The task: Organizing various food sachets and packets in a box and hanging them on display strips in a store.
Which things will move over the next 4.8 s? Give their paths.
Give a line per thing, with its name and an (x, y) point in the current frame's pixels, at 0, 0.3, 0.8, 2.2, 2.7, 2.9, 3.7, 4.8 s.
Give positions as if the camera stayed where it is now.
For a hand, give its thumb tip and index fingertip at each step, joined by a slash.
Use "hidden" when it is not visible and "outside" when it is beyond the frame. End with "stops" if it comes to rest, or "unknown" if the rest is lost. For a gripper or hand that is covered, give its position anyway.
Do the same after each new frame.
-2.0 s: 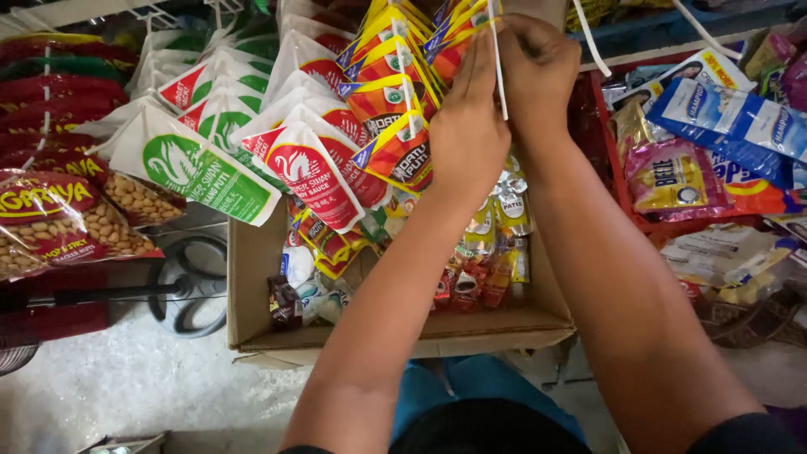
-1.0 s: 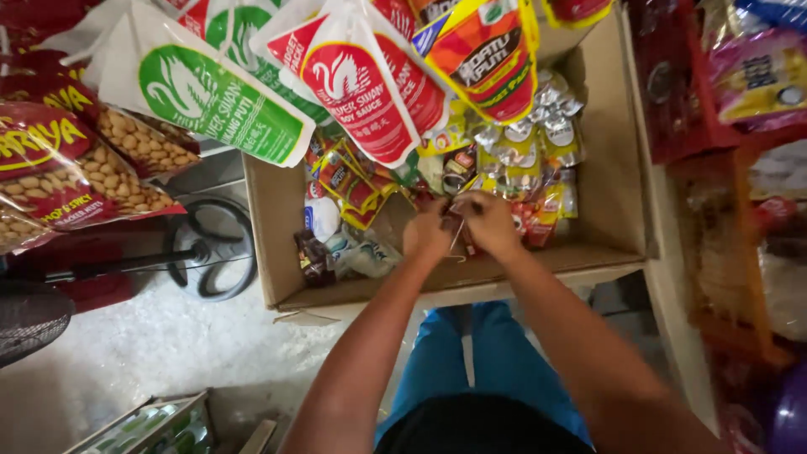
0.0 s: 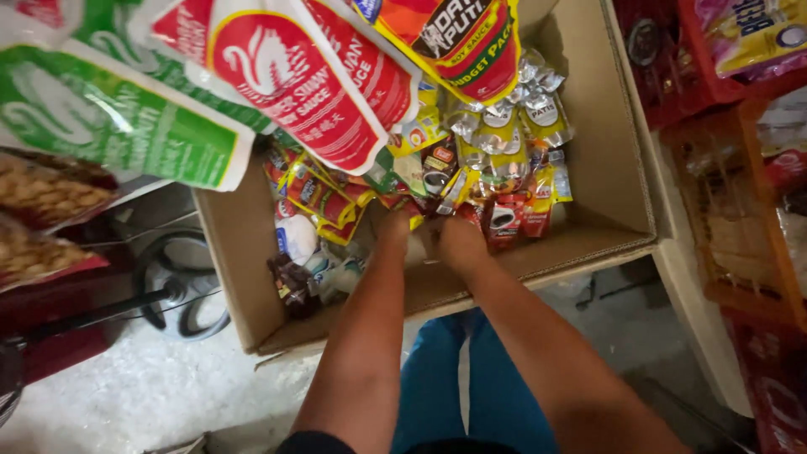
red and yellow Datu Puti soy sauce pouch: (406, 209) (414, 226) (452, 223) outside outside outside outside outside
left hand: (416, 211)/(411, 215) (415, 237)/(417, 234) (458, 258)/(440, 237) outside outside outside (554, 58)/outside (370, 218)/(374, 207)
right hand: (436, 237)/(429, 229) (441, 212)/(442, 215) (486, 194)/(481, 192) outside outside outside outside (429, 255)/(425, 250)

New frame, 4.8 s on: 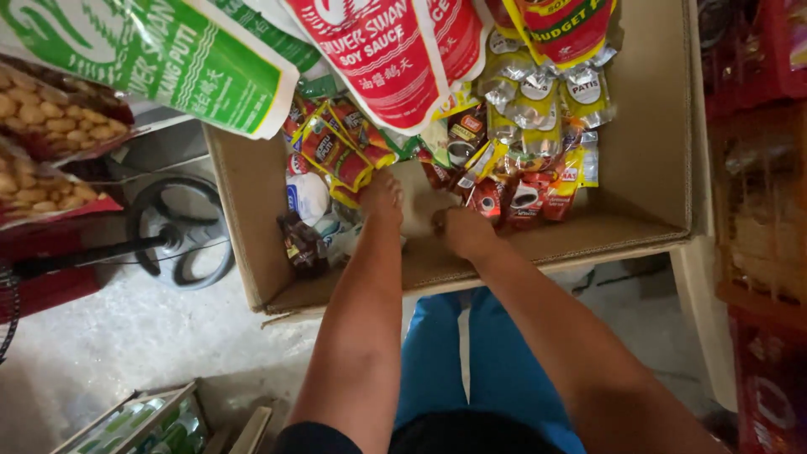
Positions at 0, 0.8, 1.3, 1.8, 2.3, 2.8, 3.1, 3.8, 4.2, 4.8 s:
red and yellow Datu Puti soy sauce pouch: (366, 170) (420, 206) (511, 193) (758, 130) outside outside outside outside outside outside
left hand: (381, 189)/(387, 178) (408, 222)/(416, 215) (507, 252)/(488, 231) outside outside outside outside outside outside (490, 192)/(498, 175)
right hand: (439, 232)/(435, 226) (438, 189)/(424, 200) (526, 175)/(506, 169) (779, 73)/(736, 71) outside outside outside outside outside (559, 107)/(593, 92)

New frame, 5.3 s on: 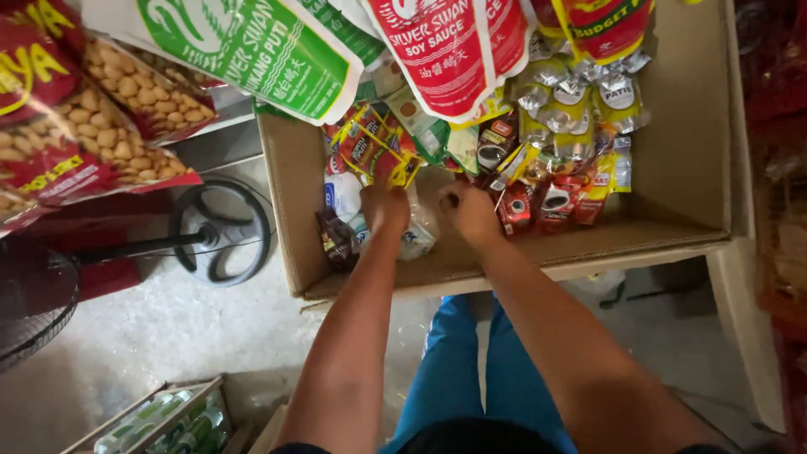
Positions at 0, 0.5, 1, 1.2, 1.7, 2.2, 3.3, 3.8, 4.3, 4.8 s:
red and yellow Datu Puti soy sauce pouch: (385, 164) (382, 165) (437, 207) (462, 220) (664, 187) outside outside outside outside outside
left hand: (402, 190)/(388, 170) (395, 175)/(390, 172) (444, 242)/(441, 218) (458, 268)/(425, 208) (602, 254)/(551, 196) outside outside outside (709, 66)/outside (490, 193)/(493, 162)
right hand: (442, 198)/(441, 191) (445, 204)/(446, 199) (460, 191)/(448, 202) (488, 195)/(482, 194) (691, 137)/(678, 135) outside outside outside outside (511, 170)/(508, 169)

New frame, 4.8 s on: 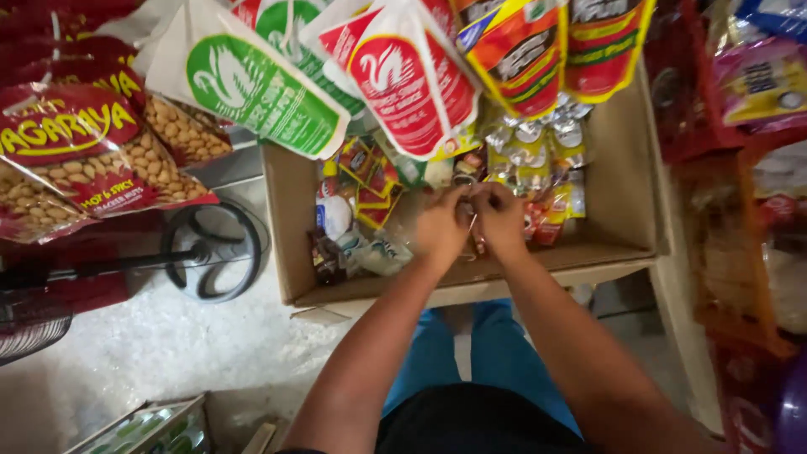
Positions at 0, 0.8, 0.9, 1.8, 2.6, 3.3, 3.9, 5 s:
red and yellow Datu Puti soy sauce pouch: hidden (369, 171) (366, 170) (421, 223) (608, 199) (682, 61) (668, 41) (668, 44)
left hand: (465, 209)/(467, 184) (389, 182)/(383, 180) (391, 176)/(384, 175) (418, 233)/(408, 232) (628, 181)/(622, 161) (735, 1)/outside outside outside
right hand: (483, 189)/(480, 188) (421, 229)/(419, 222) (421, 231)/(419, 226) (442, 214)/(445, 205) (649, 178)/(657, 173) (723, 13)/(712, 2) outside outside

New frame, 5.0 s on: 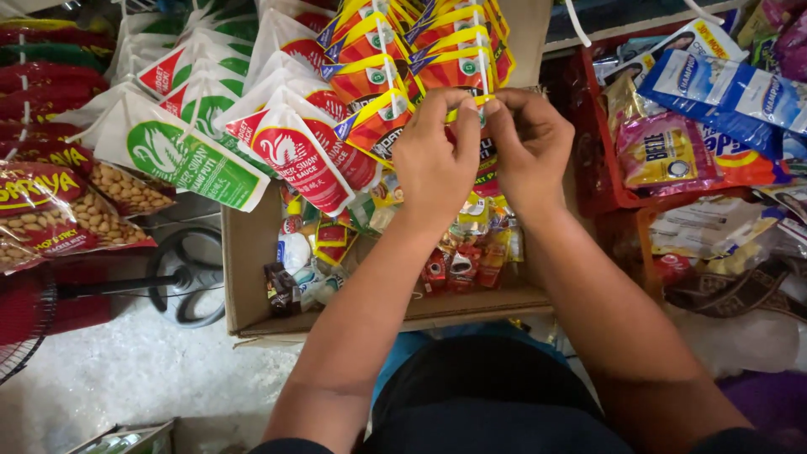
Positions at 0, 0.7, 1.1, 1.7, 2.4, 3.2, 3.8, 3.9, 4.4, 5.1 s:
red and yellow Datu Puti soy sauce pouch: (483, 149) (462, 79) (451, 63) (451, 104) stops
red and yellow Datu Puti soy sauce pouch: hidden hidden hidden hidden hidden (340, 229) (338, 209) (335, 210) (335, 250) (396, 280)
left hand: (469, 102)/(463, 100) (473, 128)/(480, 86) (475, 132)/(465, 70) (482, 182)/(478, 130) (362, 263)/(365, 248) (340, 232)/(335, 216) (349, 218)/(328, 226) (349, 212)/(331, 221) (335, 259)/(335, 243) (366, 318)/(352, 259)
right hand: (492, 105)/(489, 101) (492, 60)/(492, 55) (489, 27)/(491, 21) (498, 115)/(511, 98) (369, 247)/(368, 242) (368, 270)/(368, 263) (363, 270)/(364, 262) (363, 269)/(365, 261) (379, 263)/(382, 252) (417, 252)/(397, 241)

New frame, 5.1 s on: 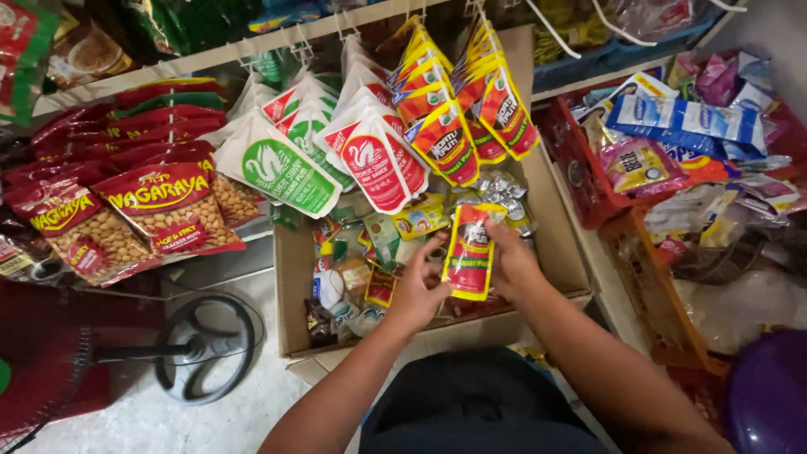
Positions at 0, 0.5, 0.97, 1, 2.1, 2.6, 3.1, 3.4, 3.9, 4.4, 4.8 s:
red and yellow Datu Puti soy sauce pouch: (472, 250) (511, 217) (553, 176) (555, 173) (584, 86) (565, 69) (533, 26) (525, 20) hidden hidden hidden
left hand: (451, 285)/(431, 239) (503, 195)/(498, 184) (546, 140)/(539, 139) (550, 137)/(543, 135) (586, 53)/(581, 51) (559, 48)/(558, 35) (541, 61)/(538, 21) (537, 61)/(531, 18) (567, 122)/(574, 96) (459, 259)/(463, 243) (400, 272)/(399, 268)
right hand: (489, 221)/(467, 220) (526, 188)/(515, 189) (565, 151)/(561, 146) (569, 147)/(565, 142) (590, 63)/(585, 58) (564, 45)/(564, 44) (536, 22)/(540, 26) (534, 11)/(535, 14) (561, 103)/(563, 101) (457, 253)/(455, 244) (408, 275)/(404, 270)

